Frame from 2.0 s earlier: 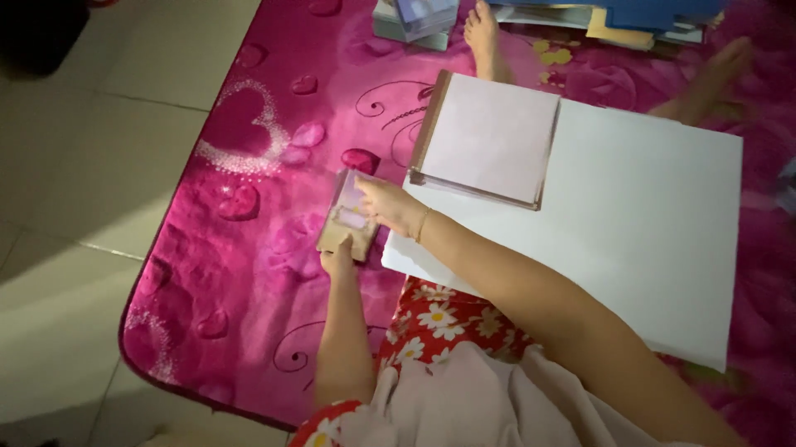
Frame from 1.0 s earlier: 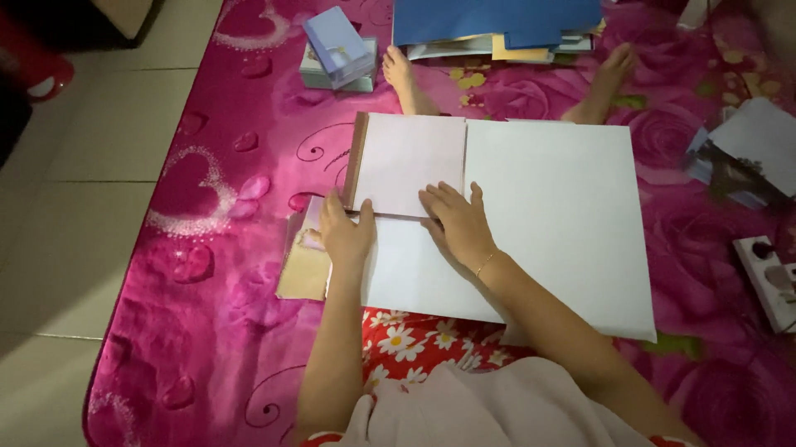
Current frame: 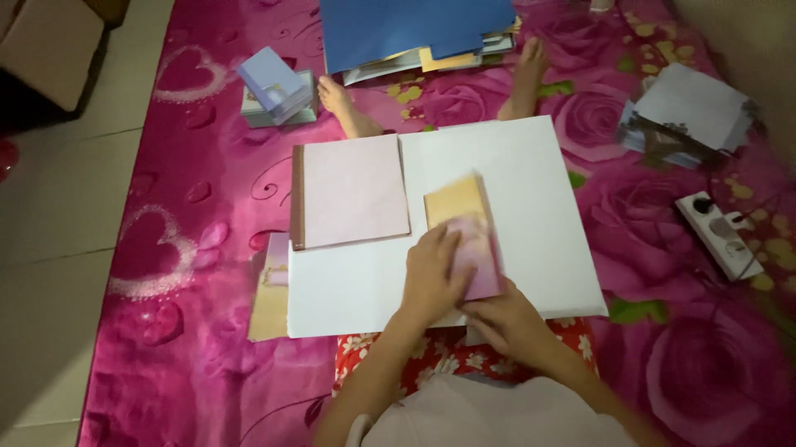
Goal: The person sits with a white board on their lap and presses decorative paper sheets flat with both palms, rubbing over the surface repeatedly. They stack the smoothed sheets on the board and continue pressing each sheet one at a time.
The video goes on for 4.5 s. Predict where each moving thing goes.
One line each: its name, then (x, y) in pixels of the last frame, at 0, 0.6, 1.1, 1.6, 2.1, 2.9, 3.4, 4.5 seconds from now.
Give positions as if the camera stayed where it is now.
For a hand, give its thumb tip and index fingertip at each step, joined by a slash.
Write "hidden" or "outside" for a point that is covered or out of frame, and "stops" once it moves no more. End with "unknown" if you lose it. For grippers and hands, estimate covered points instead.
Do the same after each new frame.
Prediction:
right hand: (471, 318)/(463, 312) (472, 237)/(477, 210) (478, 279)/(480, 245) (471, 264)/(474, 231) (465, 217)/(470, 190) (472, 253)/(475, 223) (466, 217)/(472, 190) (474, 255)/(476, 227)

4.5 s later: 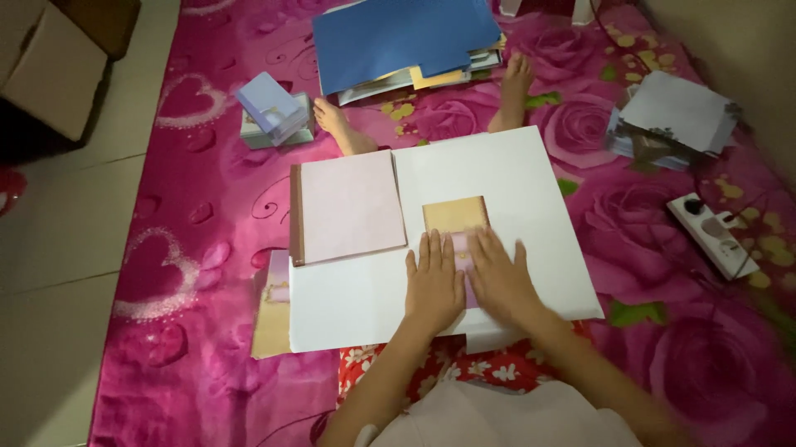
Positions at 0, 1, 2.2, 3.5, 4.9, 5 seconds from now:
left hand: (460, 271)/(447, 239) (457, 272)/(445, 239) (459, 272)/(445, 240) (463, 240)/(442, 211) (470, 285)/(451, 252) (466, 271)/(448, 238)
right hand: (469, 266)/(470, 238) (463, 256)/(463, 231) (461, 233)/(463, 208) (475, 273)/(470, 244) stops

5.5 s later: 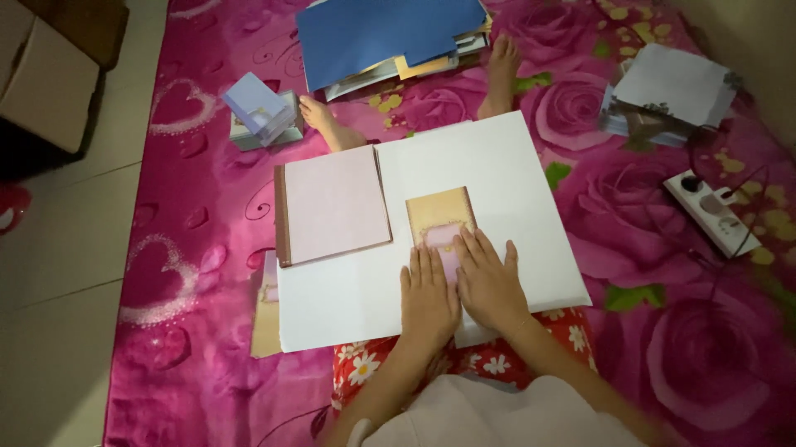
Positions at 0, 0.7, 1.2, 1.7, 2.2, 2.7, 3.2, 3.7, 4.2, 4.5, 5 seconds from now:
left hand: (453, 285)/(435, 252) (452, 276)/(433, 245) (450, 288)/(432, 255) (451, 249)/(432, 220) (446, 236)/(425, 209) (448, 261)/(430, 231) (450, 286)/(433, 254) (453, 276)/(435, 242) (449, 246)/(429, 216) (449, 277)/(431, 244) (453, 280)/(433, 249)

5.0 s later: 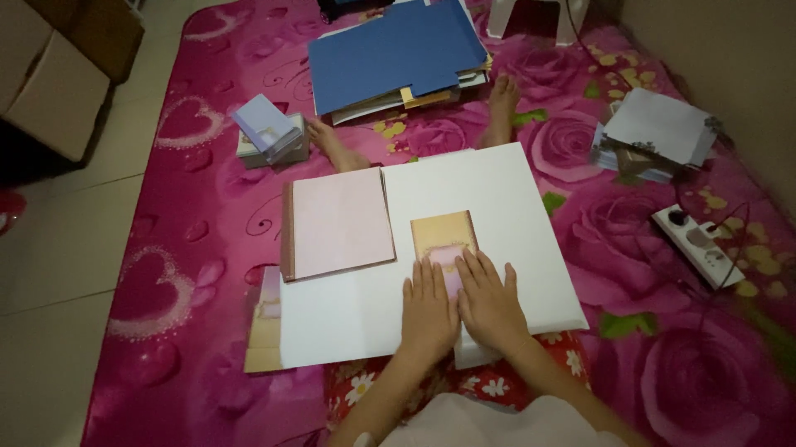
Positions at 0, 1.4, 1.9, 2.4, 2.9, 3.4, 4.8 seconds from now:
purple and gold card with pink inside: (448, 263) (445, 262) (449, 264) (465, 184) (468, 170) (464, 180) (464, 180)
purple and gold card with pink inside: (338, 222) (338, 222) (338, 222) (338, 222) (338, 222) (338, 222) (444, 285)
left hand: (455, 298)/(436, 267) (448, 264)/(428, 235) (465, 327)/(450, 284) (476, 238)/(454, 208) (476, 213)/(455, 189) (421, 224)/(403, 197) (461, 303)/(445, 268)
right hand: (461, 289)/(457, 260) (459, 287)/(455, 259) (462, 256)/(452, 239) (468, 196)/(495, 176) (477, 180)/(497, 166) (468, 191)/(467, 180) (513, 351)/(495, 331)

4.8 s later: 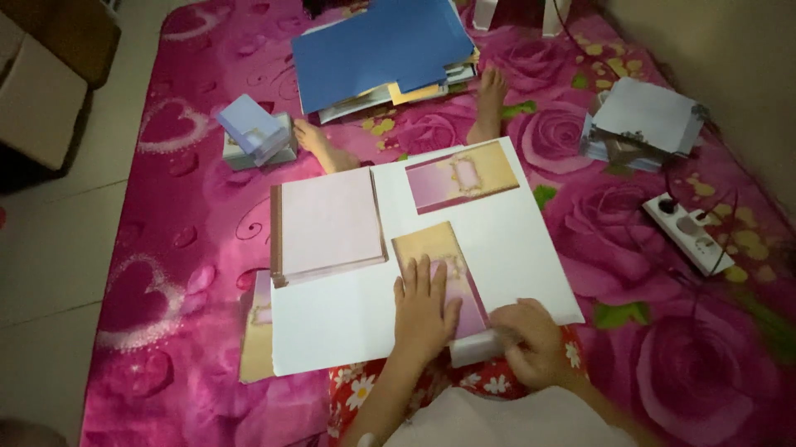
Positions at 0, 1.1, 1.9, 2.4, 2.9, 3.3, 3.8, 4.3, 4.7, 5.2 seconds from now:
left hand: (456, 299)/(439, 264) (444, 288)/(421, 257) stops
right hand: (510, 345)/(491, 327) (440, 251)/(435, 227) (458, 300)/(453, 268) (451, 265)/(447, 238) (439, 261)/(437, 230) (457, 306)/(454, 274) (462, 315)/(453, 285) (452, 278)/(448, 249) (448, 261)/(443, 235) (461, 312)/(456, 278)

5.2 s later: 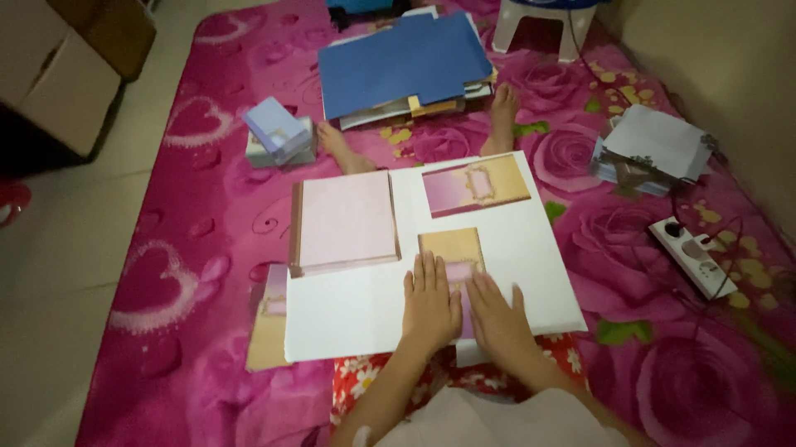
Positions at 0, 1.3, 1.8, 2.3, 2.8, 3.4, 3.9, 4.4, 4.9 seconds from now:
left hand: (456, 292)/(435, 260) (458, 293)/(441, 261) (462, 264)/(440, 236) (460, 304)/(445, 272) (464, 318)/(446, 286) (463, 319)/(445, 285) (463, 306)/(441, 272) (457, 276)/(436, 249) (454, 269)/(434, 240)
right hand: (473, 314)/(471, 281) (467, 276)/(467, 252) (471, 301)/(467, 272) stops

